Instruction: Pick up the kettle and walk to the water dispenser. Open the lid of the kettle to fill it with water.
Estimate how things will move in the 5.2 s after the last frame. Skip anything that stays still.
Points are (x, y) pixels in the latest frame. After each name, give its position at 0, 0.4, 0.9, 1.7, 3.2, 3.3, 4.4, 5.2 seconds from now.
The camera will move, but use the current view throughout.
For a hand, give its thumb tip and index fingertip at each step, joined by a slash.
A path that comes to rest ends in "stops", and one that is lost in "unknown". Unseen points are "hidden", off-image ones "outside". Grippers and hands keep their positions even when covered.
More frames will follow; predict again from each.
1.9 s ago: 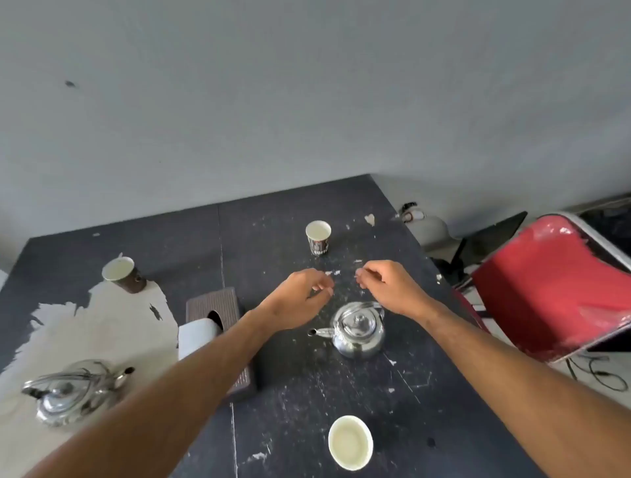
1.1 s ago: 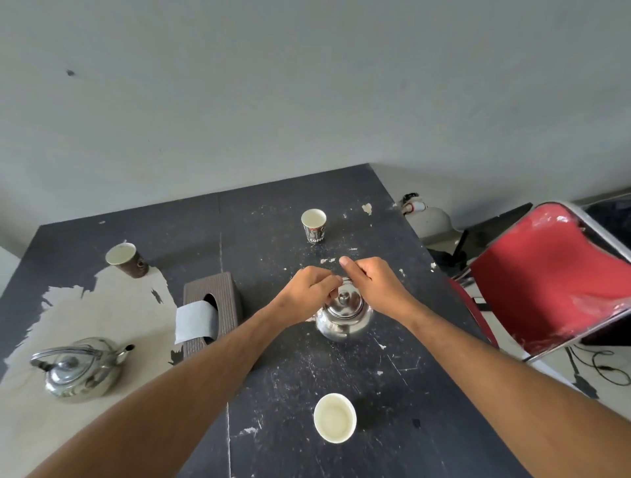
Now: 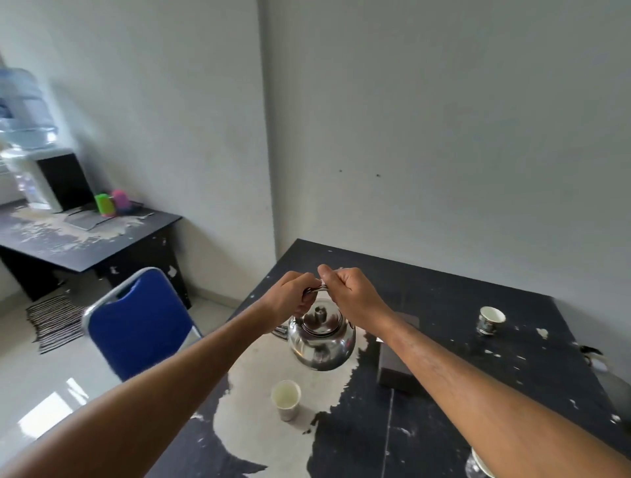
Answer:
steel kettle: (321, 337) (85, 341) outside outside outside outside outside (3, 204)
steel kettle lid: (320, 317) (94, 318) outside outside outside outside (4, 202) (7, 204)
left hand: (314, 284)/(302, 296) (100, 279)/(65, 293) outside outside outside outside (5, 199)/outside (1, 203)/outside
right hand: (320, 266)/(339, 297) (103, 268)/(120, 296) outside outside outside outside (7, 198)/(5, 202) (2, 203)/(4, 204)

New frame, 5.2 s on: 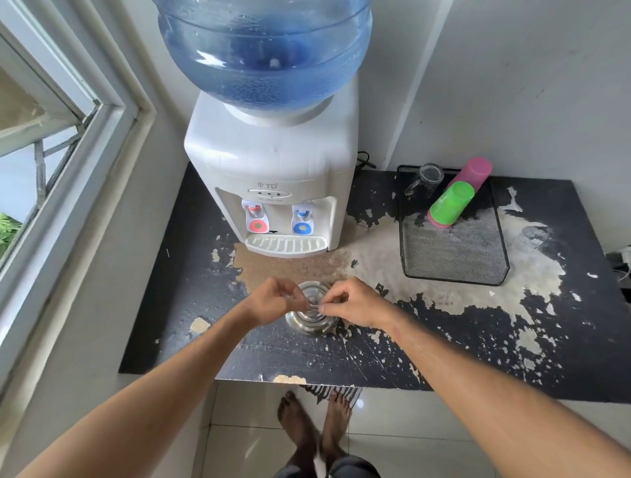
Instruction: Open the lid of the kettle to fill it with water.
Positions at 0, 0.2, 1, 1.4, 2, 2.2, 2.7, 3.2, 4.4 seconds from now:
steel kettle: (312, 309) (312, 306) (312, 308) (313, 310) (313, 307) (313, 307) (312, 308) (312, 304) (304, 252)
steel kettle lid: (312, 302) (312, 300) (311, 301) (311, 296) (352, 287) (351, 292) (345, 289) stops
left hand: (306, 307)/(304, 310) (310, 329)/(301, 289) (318, 324)/(299, 281) (318, 322)/(300, 281) (320, 322)/(302, 282) (319, 322)/(301, 282) (305, 312)/(259, 287) (307, 310)/(292, 309) (291, 247)/(279, 250)
right hand: (319, 311)/(320, 309) (322, 333)/(325, 317) (308, 309)/(308, 292) (312, 295)/(315, 288) (355, 290)/(352, 283) (355, 297)/(354, 286) (323, 291)/(331, 284) (321, 293)/(326, 280) (307, 229)/(342, 230)

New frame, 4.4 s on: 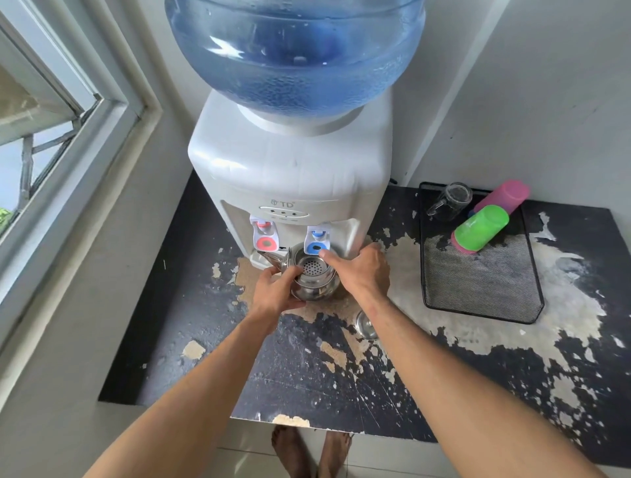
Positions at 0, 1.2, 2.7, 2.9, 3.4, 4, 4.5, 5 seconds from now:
right hand: (321, 250)/(359, 252) (318, 233)/(361, 243) (318, 232)/(354, 247) (318, 232)/(356, 246) (319, 231)/(357, 245) (321, 234)/(358, 243) (320, 233)/(355, 248) (321, 245)/(355, 245)

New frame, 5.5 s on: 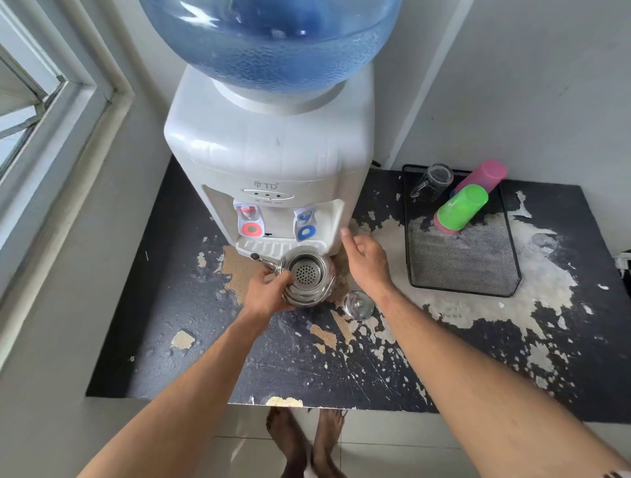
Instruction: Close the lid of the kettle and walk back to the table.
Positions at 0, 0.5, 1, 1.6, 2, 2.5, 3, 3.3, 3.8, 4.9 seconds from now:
steel kettle: (307, 276) (309, 298) (315, 300) (309, 305) (308, 306) (311, 304) (312, 308) (315, 309) (321, 318) outside
steel kettle lid: (358, 305) (354, 304) (353, 273) (315, 296) (313, 296) (314, 296) (314, 296) (315, 296) (322, 303) outside
left hand: (291, 278)/(283, 275) (296, 300)/(288, 297) (302, 303)/(298, 307) (296, 307)/(305, 304) (297, 308)/(283, 311) (294, 312)/(290, 323) (290, 297)/(290, 320) (314, 299)/(311, 296) (319, 279)/(311, 300) outside
right hand: (342, 229)/(343, 250) (355, 305)/(359, 300) (356, 273)/(358, 268) (315, 297)/(315, 290) (315, 299)/(313, 286) (312, 340)/(314, 319) (313, 326)/(317, 322) (311, 296)/(313, 301) (322, 287)/(325, 299) outside

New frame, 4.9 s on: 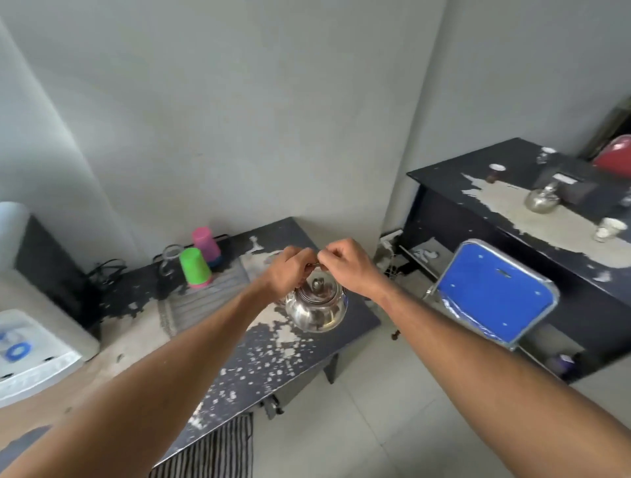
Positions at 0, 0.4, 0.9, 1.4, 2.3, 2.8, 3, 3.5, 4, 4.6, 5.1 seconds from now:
steel kettle: (317, 301) (469, 287) outside outside outside outside outside outside outside (624, 170) (598, 175)
steel kettle lid: (317, 287) (481, 274) outside outside outside outside outside outside outside (628, 163) (602, 169)
left hand: (315, 259)/(304, 272) (491, 245)/(484, 252) outside outside outside outside outside outside outside outside (608, 158)/(613, 160)
right hand: (322, 257)/(337, 274) (502, 245)/(501, 262) outside outside outside outside outside outside outside outside (607, 158)/(616, 158)

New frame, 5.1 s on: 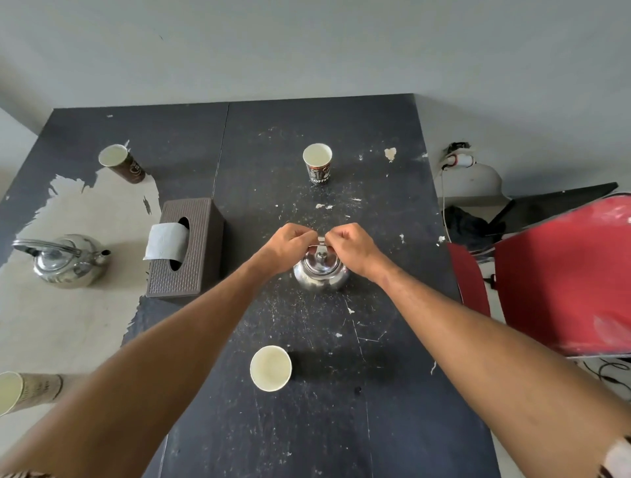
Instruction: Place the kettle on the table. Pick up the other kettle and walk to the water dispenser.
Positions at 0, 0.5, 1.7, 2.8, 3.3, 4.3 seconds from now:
steel kettle: (69, 261) (69, 261) (69, 261) (69, 261) (69, 265) outside
left hand: (312, 239)/(304, 252) (313, 244)/(324, 238) outside (12, 233)/(30, 238) (25, 227)/(8, 251) outside
right hand: (327, 238)/(337, 253) (325, 240)/(323, 231) outside (32, 234)/(45, 231) (43, 233)/(42, 254) outside

